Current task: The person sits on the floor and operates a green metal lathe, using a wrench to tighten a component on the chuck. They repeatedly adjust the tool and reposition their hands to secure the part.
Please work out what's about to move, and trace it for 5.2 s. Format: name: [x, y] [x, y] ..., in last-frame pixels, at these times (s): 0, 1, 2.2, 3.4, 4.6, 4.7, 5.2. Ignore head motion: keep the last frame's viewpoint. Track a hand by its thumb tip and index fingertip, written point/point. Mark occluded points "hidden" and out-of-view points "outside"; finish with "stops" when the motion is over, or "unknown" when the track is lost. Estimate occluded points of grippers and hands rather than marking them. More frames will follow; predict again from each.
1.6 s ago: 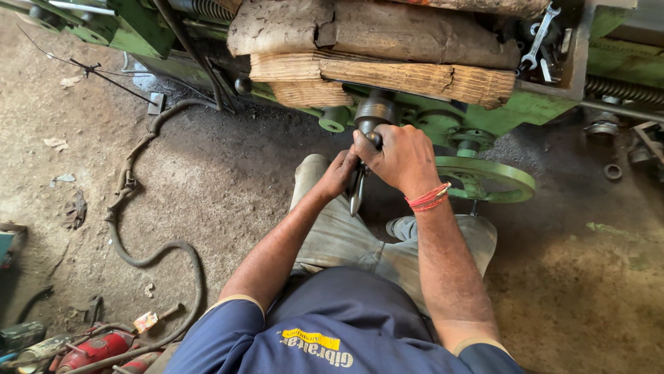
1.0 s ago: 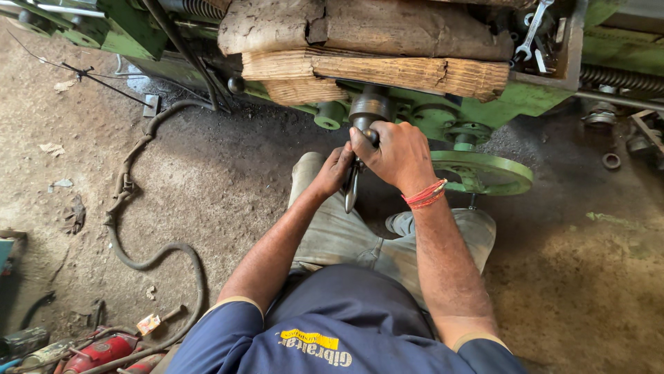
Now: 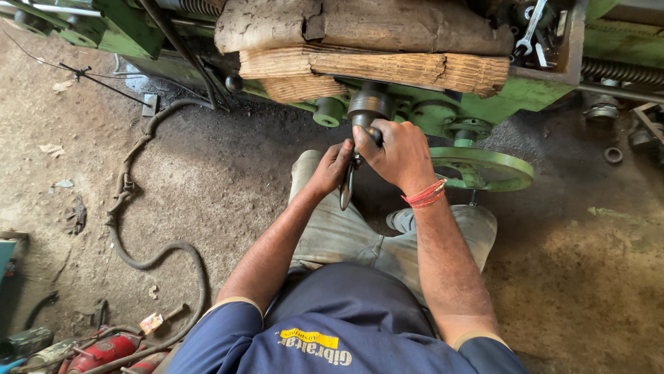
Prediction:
left hand: [348, 143]/[360, 157] [355, 144]/[364, 156] [354, 145]/[360, 156] [356, 144]/[356, 155] [366, 159]/[357, 153] stops
right hand: [354, 131]/[377, 146] [363, 132]/[377, 143] [368, 132]/[381, 145] [375, 133]/[385, 148] [374, 142]/[392, 154] stops

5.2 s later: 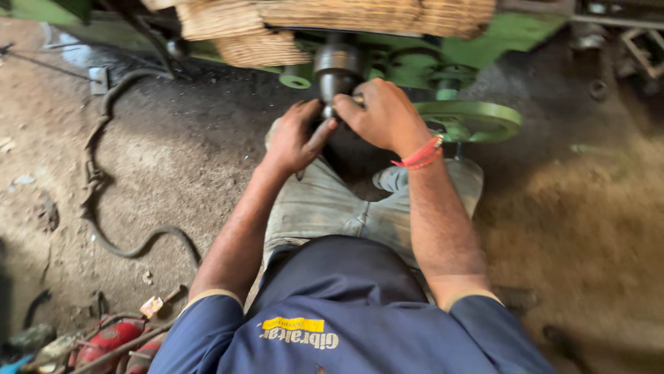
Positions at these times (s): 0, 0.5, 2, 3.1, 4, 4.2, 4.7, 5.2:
steel lathe crank handle: [330, 112] [324, 112] [333, 108] [333, 107] [323, 111] [312, 114] stops
left hand: [334, 123]/[320, 112] [330, 124]/[315, 117] [328, 116]/[317, 112] [329, 116]/[316, 107] [305, 106]/[302, 106] [283, 103]/[288, 107] [271, 103]/[282, 109] [267, 101]/[282, 103]
right hand: [337, 100]/[360, 110] [335, 101]/[357, 114] [343, 97]/[347, 118] [347, 96]/[356, 109] [341, 101]/[347, 111] [331, 105]/[338, 117] [329, 103]/[328, 120] [328, 103]/[334, 119]

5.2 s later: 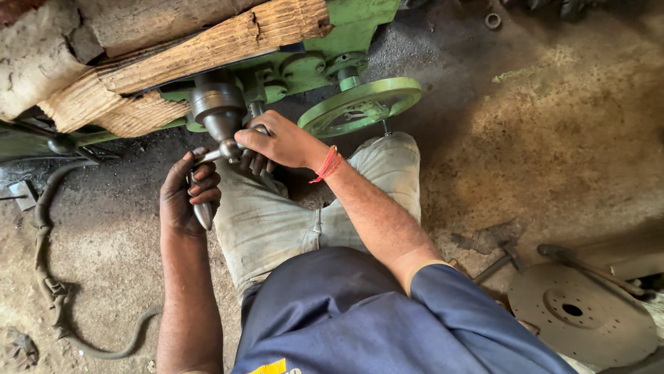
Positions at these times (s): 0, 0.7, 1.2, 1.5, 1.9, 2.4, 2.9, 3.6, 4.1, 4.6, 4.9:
steel lathe crank handle: [228, 150] [229, 148] [230, 147] [231, 147] [230, 146] [243, 141] [244, 137] [242, 137] [243, 136] [242, 134] [247, 123]
left hand: [182, 157]/[198, 153] [179, 155]/[195, 152] [177, 154]/[195, 151] [176, 154]/[194, 151] [175, 154]/[194, 149] [185, 149]/[207, 142] [181, 145]/[212, 134] [179, 144]/[211, 133] [178, 143]/[209, 131] [178, 141]/[206, 129] [180, 132]/[207, 117]
right hand: [238, 137]/[254, 148] [241, 135]/[251, 146] [244, 133]/[250, 143] [245, 133]/[249, 142] [249, 134]/[249, 135] [264, 129]/[268, 132] [265, 121]/[269, 138] [263, 122]/[254, 146] [266, 119]/[254, 139] [267, 120]/[254, 141] [275, 103]/[265, 120]

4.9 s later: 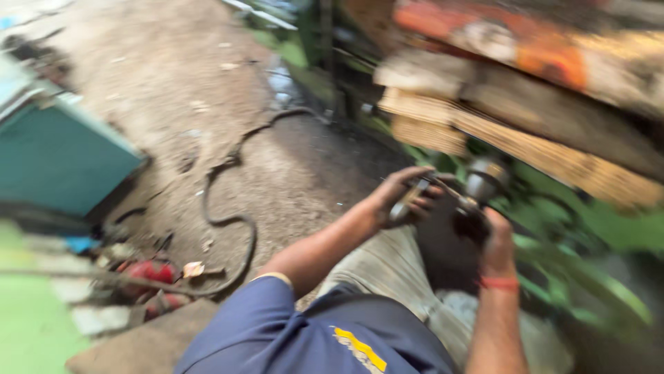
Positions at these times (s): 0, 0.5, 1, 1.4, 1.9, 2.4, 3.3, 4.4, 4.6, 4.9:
steel lathe crank handle: [462, 202] [469, 200] [454, 205] [440, 204] [435, 198] [434, 194] [448, 200] stops
left hand: [427, 167]/[450, 175] [431, 161]/[458, 172] [416, 166]/[440, 178] [405, 163]/[429, 176] [402, 159]/[427, 172] [402, 153]/[426, 167] [413, 161]/[434, 170] [435, 178]/[443, 176] [425, 155]/[450, 172] [421, 152]/[450, 177]
right hand: [490, 210]/[468, 211] [497, 207]/[467, 204] [474, 214]/[468, 213] [453, 210]/[442, 210] [448, 206]/[436, 203] [449, 199]/[433, 199] [468, 207]/[444, 204] [467, 205]/[444, 199] [467, 203]/[442, 199] [469, 203]/[446, 192]

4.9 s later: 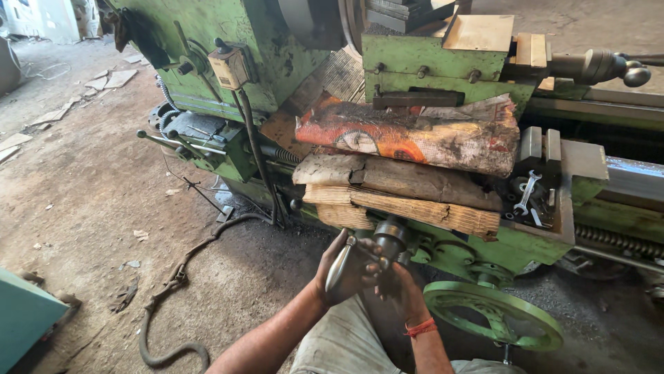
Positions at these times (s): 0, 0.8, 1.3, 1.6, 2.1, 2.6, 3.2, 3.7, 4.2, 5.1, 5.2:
left hand: [343, 229]/[370, 244] [346, 229]/[365, 249] [348, 229]/[366, 250] [348, 228]/[366, 250] [349, 228]/[367, 249] [350, 229]/[369, 250] [353, 229]/[371, 248] [355, 229]/[373, 247] [356, 229]/[375, 246] [360, 231]/[379, 248] [361, 231]/[379, 247]

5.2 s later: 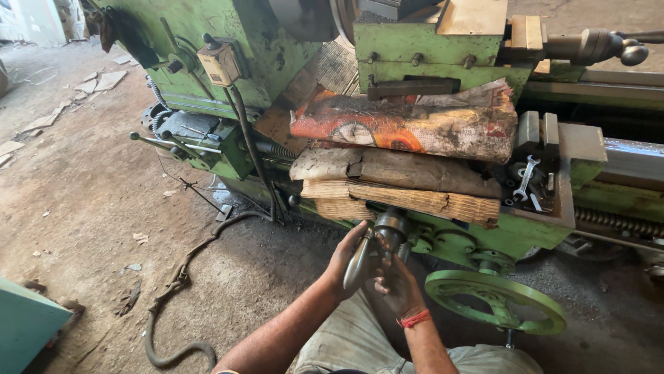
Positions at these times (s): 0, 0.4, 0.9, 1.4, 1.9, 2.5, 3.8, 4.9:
steel lathe crank handle: [382, 253] [382, 251] [382, 247] [391, 237] [400, 248] [393, 263] [395, 284] [390, 280]
left hand: [360, 224]/[378, 239] [360, 222]/[380, 238] [364, 224]/[385, 237] [380, 223]/[400, 240] [404, 251]/[417, 257] [395, 261]/[407, 276] [393, 278]/[408, 279] [387, 274]/[397, 280]
right hand: [397, 253]/[384, 255] [396, 252]/[381, 248] [401, 256]/[390, 261] [366, 246]/[392, 229] [384, 236]/[404, 238] [379, 247]/[395, 261] [382, 262]/[394, 273] [382, 258]/[390, 271]

